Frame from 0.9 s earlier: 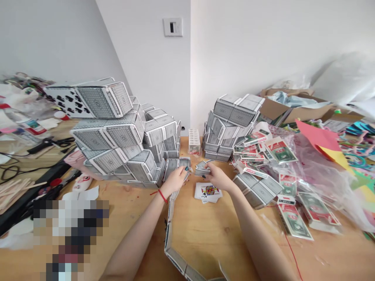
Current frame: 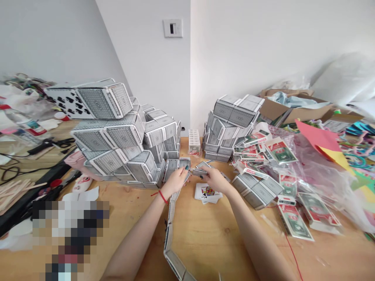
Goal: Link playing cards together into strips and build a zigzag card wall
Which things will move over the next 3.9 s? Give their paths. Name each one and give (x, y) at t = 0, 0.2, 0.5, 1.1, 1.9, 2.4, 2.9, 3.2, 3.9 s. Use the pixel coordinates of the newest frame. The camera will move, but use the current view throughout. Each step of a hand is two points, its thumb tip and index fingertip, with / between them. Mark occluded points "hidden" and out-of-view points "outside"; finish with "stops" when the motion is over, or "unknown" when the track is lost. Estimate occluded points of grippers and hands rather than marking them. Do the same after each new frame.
strip of linked playing cards: (166, 251) (166, 252) (166, 253) (165, 254) (171, 247) (171, 249) (177, 252) (182, 255) (181, 258)
folded gray-backed playing card: (199, 173) (198, 173) (198, 173) (197, 174) (197, 172) (195, 173) (195, 174) (196, 176) (191, 180)
left hand: (189, 170)/(191, 175) (189, 171)/(191, 177) (190, 171)/(191, 178) (190, 171)/(191, 180) (192, 178)/(198, 175) (190, 178)/(195, 179) (192, 178)/(198, 170) (189, 177)/(193, 174) (183, 180)/(189, 177)
right hand: (205, 176)/(197, 174) (205, 177)/(197, 176) (205, 176)/(197, 176) (204, 176)/(199, 177) (209, 175)/(202, 174) (202, 175)/(199, 177) (200, 177)/(199, 177) (205, 183)/(202, 174) (209, 190)/(203, 177)

